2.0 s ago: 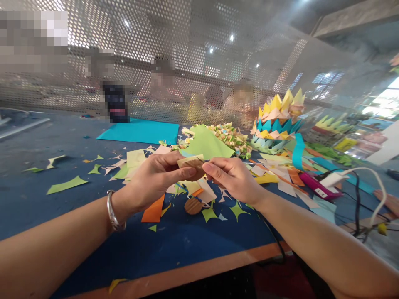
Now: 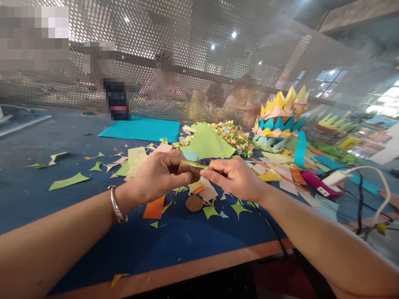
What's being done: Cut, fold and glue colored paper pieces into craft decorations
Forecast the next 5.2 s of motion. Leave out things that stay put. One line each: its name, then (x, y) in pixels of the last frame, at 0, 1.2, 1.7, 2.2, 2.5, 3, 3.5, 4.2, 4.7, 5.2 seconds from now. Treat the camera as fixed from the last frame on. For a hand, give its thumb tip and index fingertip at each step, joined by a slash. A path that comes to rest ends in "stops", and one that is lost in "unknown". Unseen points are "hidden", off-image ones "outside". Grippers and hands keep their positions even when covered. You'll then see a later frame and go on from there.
light brown cardboard disc: (190, 173) (192, 167) (186, 159) (191, 166) (193, 168) (193, 168) (192, 170) (193, 172) (192, 174) (192, 176)
pale yellow paper piece: (192, 164) (192, 159) (189, 151) (192, 157) (194, 158) (194, 158) (193, 160) (194, 162) (195, 165) hidden
small dark red scissors: (206, 168) (213, 162) (205, 160) (206, 161) hidden hidden hidden hidden hidden hidden
left hand: (196, 178)/(198, 179) (201, 170)/(197, 168) (195, 160)/(193, 162) (199, 168)/(198, 168) (202, 172)/(201, 174) (201, 171)/(200, 176) (200, 173)/(200, 178) (200, 176)/(200, 176) (200, 180)/(200, 183) (199, 183)/(200, 186)
right hand: (202, 174)/(222, 184) (201, 170)/(207, 171) (203, 165)/(212, 179) (204, 164)/(211, 181) (202, 167)/(215, 182) (203, 168)/(220, 182) (203, 167)/(221, 182) (201, 169)/(223, 182) (202, 172)/(225, 182) (201, 174)/(225, 183)

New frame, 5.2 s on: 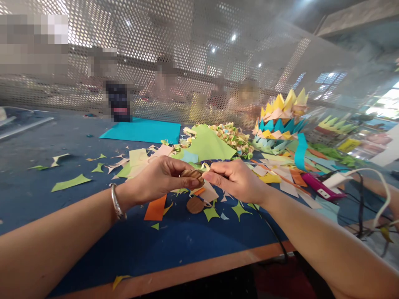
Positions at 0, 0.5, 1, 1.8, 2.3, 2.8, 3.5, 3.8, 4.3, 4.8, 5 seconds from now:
light brown cardboard disc: (193, 178) (192, 179) (192, 181) (185, 182) (166, 169) hidden hidden hidden hidden hidden hidden
small dark red scissors: hidden hidden hidden (209, 164) (219, 180) (219, 186) (216, 191) stops
left hand: (201, 185)/(201, 188) (199, 187)/(200, 191) (200, 189)/(198, 194) (186, 192)/(190, 178) (172, 173)/(171, 170) (156, 164)/(150, 169) (190, 159)/(184, 159) (190, 158)/(182, 154) (188, 165)/(179, 164) (192, 167)/(187, 159) (193, 164)/(189, 161)
right hand: (202, 176)/(226, 185) (202, 178)/(227, 185) (201, 176)/(225, 185) (207, 169)/(225, 180) (201, 186)/(219, 190) (204, 193)/(218, 192) (205, 191)/(218, 188) (205, 191)/(218, 188) (203, 192)/(216, 188) (197, 214)/(195, 197) (198, 214)/(195, 199)

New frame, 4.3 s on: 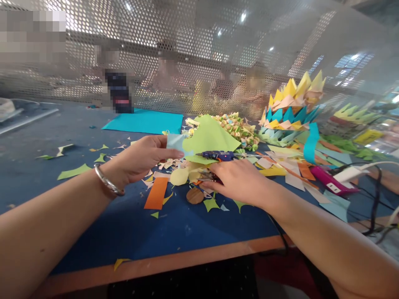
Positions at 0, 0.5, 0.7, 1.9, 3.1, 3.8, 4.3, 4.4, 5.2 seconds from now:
brown cardboard disc: (195, 196) (195, 195) (196, 195) (197, 172) (198, 172) (197, 168) (201, 160) (200, 161) (198, 165)
light blue paper scrap: (179, 145) (183, 147) (185, 148) (194, 160) (198, 159) (201, 157) (147, 122) (154, 126) hidden
pale pink paper strip: (159, 145) (159, 145) (159, 145) (159, 145) (159, 145) (159, 145) (159, 145) (159, 145) (154, 129)
left hand: (186, 156)/(176, 154) (190, 157)/(186, 149) (191, 155)/(187, 151) unknown
right hand: (202, 183)/(216, 179) (195, 204)/(193, 187) (196, 205)/(193, 189) (197, 167)/(202, 168) (200, 165)/(205, 167) (200, 165)/(203, 168) (207, 159)/(209, 163) (205, 161)/(208, 165) (203, 164)/(206, 168)

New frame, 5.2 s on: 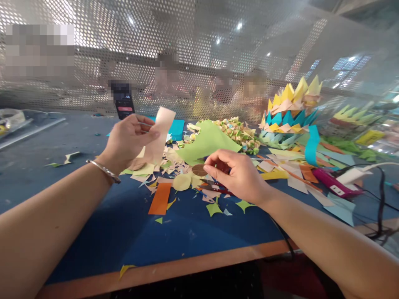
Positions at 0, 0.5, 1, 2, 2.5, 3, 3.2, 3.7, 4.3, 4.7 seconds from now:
brown cardboard disc: (200, 169) (198, 168) (198, 170) (198, 173) (199, 173) (199, 174) (199, 175) (180, 147) (195, 163) (197, 161)
small dark red scissors: (218, 189) (218, 189) (218, 189) (218, 189) (218, 189) (218, 189) (218, 189) (215, 184) (213, 177) (213, 179)
pale pink paper strip: (159, 137) (190, 143) (188, 145) (194, 144) (198, 142) (197, 143) (197, 151) (175, 135) (189, 145) (192, 149)
left hand: (160, 135)/(154, 127) (197, 150)/(180, 134) (197, 148)/(192, 150) (204, 157)/(207, 169) (208, 173)/(210, 166) (209, 177)/(211, 163) (208, 172)/(206, 175) (185, 144)/(186, 145) (200, 159)/(201, 162) (201, 159)/(204, 159)
right hand: (206, 169)/(209, 173) (202, 167)/(207, 168) (203, 168)/(207, 168) (202, 169)/(207, 171) (202, 171)/(208, 168) (203, 170)/(206, 170) (203, 171)/(206, 171) (211, 192)/(220, 191) (214, 177)/(217, 177) (208, 169)/(212, 170)

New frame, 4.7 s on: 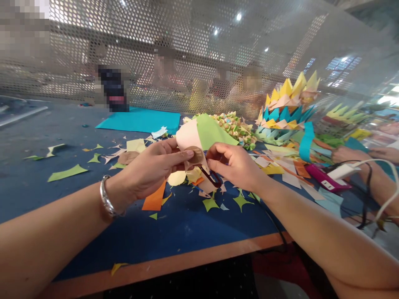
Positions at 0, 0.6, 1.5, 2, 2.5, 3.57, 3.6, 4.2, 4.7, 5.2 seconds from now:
brown cardboard disc: (194, 155) (188, 148) (190, 159) (191, 157) (191, 156) (191, 158) (191, 158) (191, 155) stops
small dark red scissors: (211, 174) (208, 152) (205, 156) (205, 154) (206, 153) (206, 154) (206, 155) (206, 153) stops
pale pink paper strip: (190, 141) (182, 125) (191, 134) (196, 133) (197, 129) (200, 133) (201, 134) (209, 129) (216, 128) (217, 131)
left hand: (199, 153)/(202, 153) (193, 144)/(194, 147) (195, 156)/(197, 156) (196, 156)/(196, 155) (196, 155)/(194, 154) (198, 156)/(192, 159) (198, 156)/(192, 160) (199, 156)/(190, 159) (199, 154)/(193, 159) (198, 154)/(194, 157)
right hand: (205, 164)/(209, 165) (209, 146)/(211, 164) (201, 158)/(205, 165) (201, 160)/(204, 166) (203, 156)/(206, 166) (202, 156)/(207, 169) (202, 157)/(207, 169) (203, 156)/(215, 169) stops

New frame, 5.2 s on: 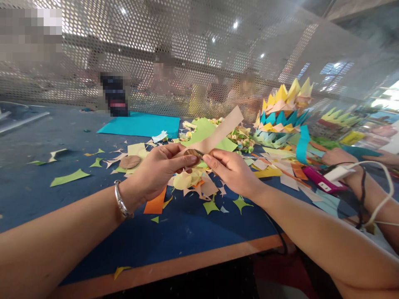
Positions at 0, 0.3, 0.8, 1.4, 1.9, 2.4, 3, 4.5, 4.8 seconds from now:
brown cardboard disc: (191, 157) (191, 156) (192, 155) (192, 157) (192, 159) (192, 161) (191, 161) (192, 166) (192, 168)
small dark red scissors: (204, 155) (203, 154) (202, 154) (202, 155) (202, 156) (201, 156) (201, 156) (200, 157) (211, 161)
pale pink paper strip: (216, 135) (218, 138) (204, 149) (211, 145) (207, 150) (208, 151) (211, 152) hidden hidden
left hand: (199, 158)/(195, 160) (200, 159)/(197, 160) (200, 158)/(198, 164) (200, 161)/(199, 166) (200, 163)/(199, 169) (199, 165)/(197, 171) (198, 166)/(198, 170) (203, 170)/(192, 180) (205, 173)/(189, 176)
right hand: (202, 159)/(217, 171) (203, 157)/(215, 170) (203, 157)/(211, 170) (203, 157)/(221, 170) (203, 159)/(221, 171) (202, 160)/(221, 172) (202, 160)/(215, 174) (202, 159)/(220, 172) (197, 170)/(206, 169)

